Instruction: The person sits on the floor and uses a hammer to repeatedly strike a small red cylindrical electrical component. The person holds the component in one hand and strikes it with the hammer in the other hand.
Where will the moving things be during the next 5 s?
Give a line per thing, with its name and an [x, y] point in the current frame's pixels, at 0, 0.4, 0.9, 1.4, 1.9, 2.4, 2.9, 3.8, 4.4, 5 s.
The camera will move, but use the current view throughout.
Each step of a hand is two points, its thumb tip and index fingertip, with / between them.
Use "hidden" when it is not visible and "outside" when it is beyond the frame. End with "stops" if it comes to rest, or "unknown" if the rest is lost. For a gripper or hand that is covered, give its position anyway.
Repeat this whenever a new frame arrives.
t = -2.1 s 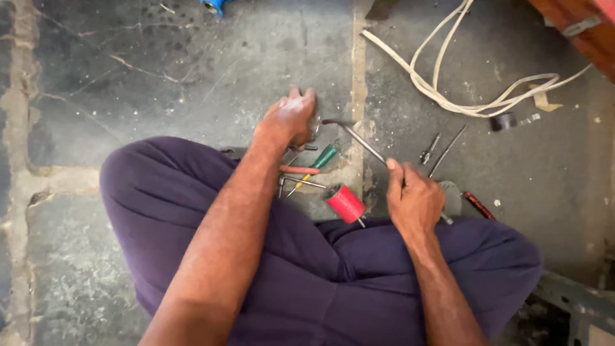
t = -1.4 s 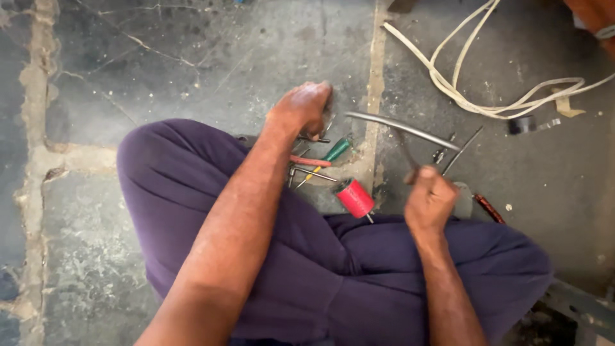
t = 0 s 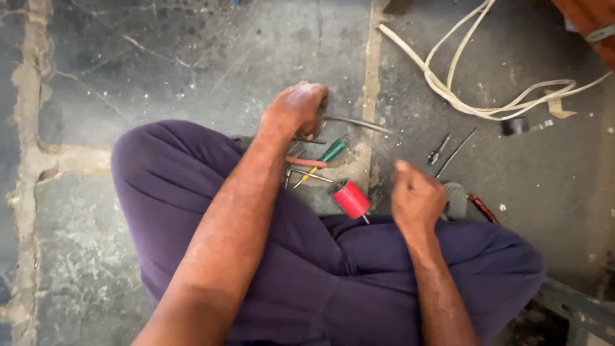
metal T-handle wrench: [380, 149] [372, 149] [382, 147] [406, 150] [382, 146] [399, 151] [379, 147] [387, 151] [379, 147] [395, 156]
right hand: [399, 166]/[398, 176] [397, 166]/[399, 183] [404, 165]/[401, 179] [423, 165]/[403, 178] [407, 165]/[401, 182] [419, 165]/[405, 176] [405, 162]/[405, 180] [413, 164]/[403, 178] [406, 164]/[403, 177] [418, 168]/[405, 178]

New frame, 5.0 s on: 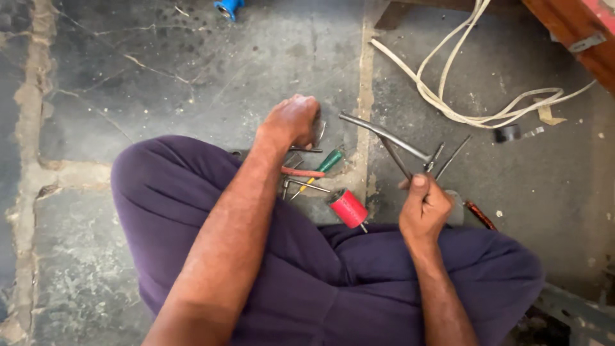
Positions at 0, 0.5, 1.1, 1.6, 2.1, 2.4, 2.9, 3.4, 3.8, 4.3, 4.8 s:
metal T-handle wrench: [396, 158] [373, 154] [395, 153] [378, 148] [402, 152] [401, 153] [377, 149] [377, 152] [374, 156] [379, 156] [383, 153]
left hand: [311, 135]/[316, 115] [307, 136]/[315, 106] [312, 142]/[318, 112] [310, 137]/[323, 108] [308, 138]/[317, 111] [309, 135]/[317, 108] [309, 138]/[317, 100] [307, 141]/[313, 110] [306, 141]/[315, 111] [303, 143]/[317, 110] [316, 141]/[319, 107]
right hand: [419, 170]/[406, 180] [396, 167]/[398, 184] [415, 165]/[402, 176] [404, 166]/[400, 183] [421, 167]/[404, 179] [422, 163]/[406, 178] [400, 164]/[398, 174] [399, 166]/[398, 183] [397, 164]/[402, 180] [402, 164]/[397, 182] [401, 166]/[395, 184]

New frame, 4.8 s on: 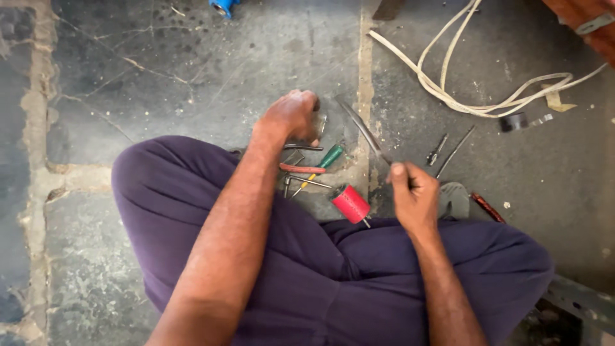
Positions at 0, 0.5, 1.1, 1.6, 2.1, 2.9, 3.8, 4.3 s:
metal T-handle wrench: [378, 152] [394, 148] [373, 143] [402, 149] [400, 146] [407, 138] [368, 144] [381, 146]
left hand: [311, 142]/[312, 108] [303, 143]/[311, 110] [304, 138]/[314, 107] [299, 136]/[308, 109] [308, 123]/[312, 99] [301, 141]/[308, 109] stops
right hand: [396, 164]/[392, 182] [413, 160]/[407, 176] [394, 161]/[401, 178] [414, 164]/[409, 177] [414, 162]/[409, 174] [423, 156]/[409, 174] [390, 158]/[396, 175] [400, 158]/[400, 172]

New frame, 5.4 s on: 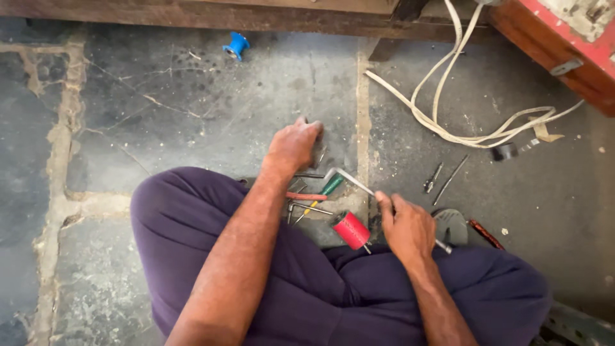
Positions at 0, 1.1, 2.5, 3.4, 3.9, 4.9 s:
metal T-handle wrench: [363, 187] [362, 181] [364, 181] [371, 169] [378, 172] [370, 167]
left hand: [308, 154]/[314, 138] [309, 158]/[316, 139] [305, 152]/[315, 137] [308, 159]/[316, 136] [304, 160]/[315, 139] [312, 172]/[317, 147]
right hand: [381, 196]/[393, 212] [381, 198]/[388, 209] [381, 197]/[391, 209] [385, 194]/[388, 178] [388, 197]/[390, 176] [380, 196]/[384, 175]

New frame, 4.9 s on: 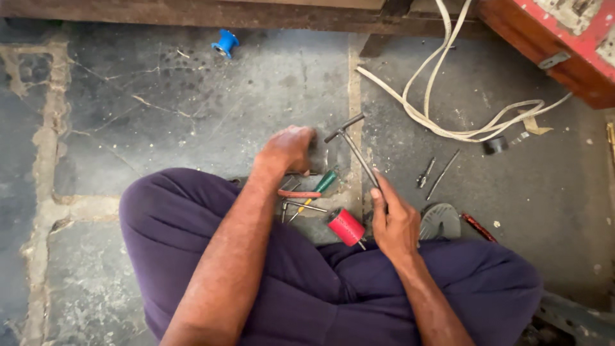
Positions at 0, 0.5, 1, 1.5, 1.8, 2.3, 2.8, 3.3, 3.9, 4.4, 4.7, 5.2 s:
metal T-handle wrench: [364, 163] [389, 170] [387, 159] [389, 164] [360, 160] [378, 166] [359, 164] [356, 168] [355, 164] [360, 168] [383, 164] [351, 168]
left hand: [306, 169]/[311, 144] [304, 142]/[313, 132] [307, 144]/[316, 130] [305, 146]/[314, 131] [305, 145]/[315, 127] [306, 158]/[312, 132] [303, 159]/[310, 133] [305, 159]/[315, 140] [304, 154]/[315, 136] [303, 164]/[311, 141] stops
right hand: [374, 192]/[378, 171] [393, 196]/[401, 175] [393, 190]/[398, 172] [392, 191]/[400, 167] [375, 191]/[376, 166] [386, 192]/[390, 167] [373, 192]/[377, 167] [368, 194]/[371, 171] [371, 191]/[373, 169] [370, 193]/[372, 169] [387, 188]/[396, 164] [371, 198]/[370, 171]

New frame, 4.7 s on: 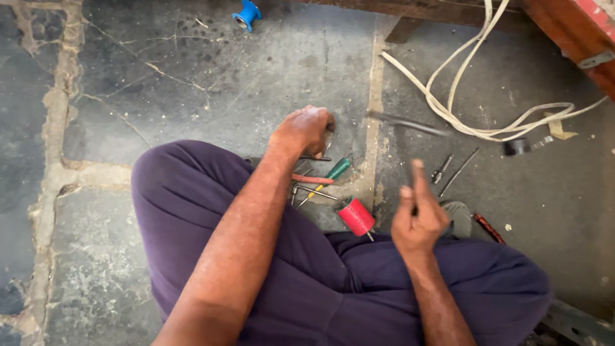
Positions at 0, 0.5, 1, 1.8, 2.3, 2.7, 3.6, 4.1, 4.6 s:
metal T-handle wrench: [406, 157] [368, 158] [360, 166] [363, 162] [397, 161] [400, 165] [401, 167] [371, 162] [395, 165]
left hand: [313, 152]/[327, 128] [313, 151]/[329, 126] [311, 153]/[321, 134] [311, 153]/[325, 131] [313, 143]/[324, 128] [313, 143]/[315, 127] [313, 138]/[321, 127] [311, 146]/[320, 128] [319, 132]/[328, 123]
right hand: [406, 182]/[420, 158] [385, 191]/[387, 162] [376, 198]/[375, 172] [381, 197]/[379, 167] [400, 189]/[408, 167] [406, 192]/[420, 169] [404, 190]/[414, 165] [387, 195]/[388, 164] [397, 188]/[408, 162]

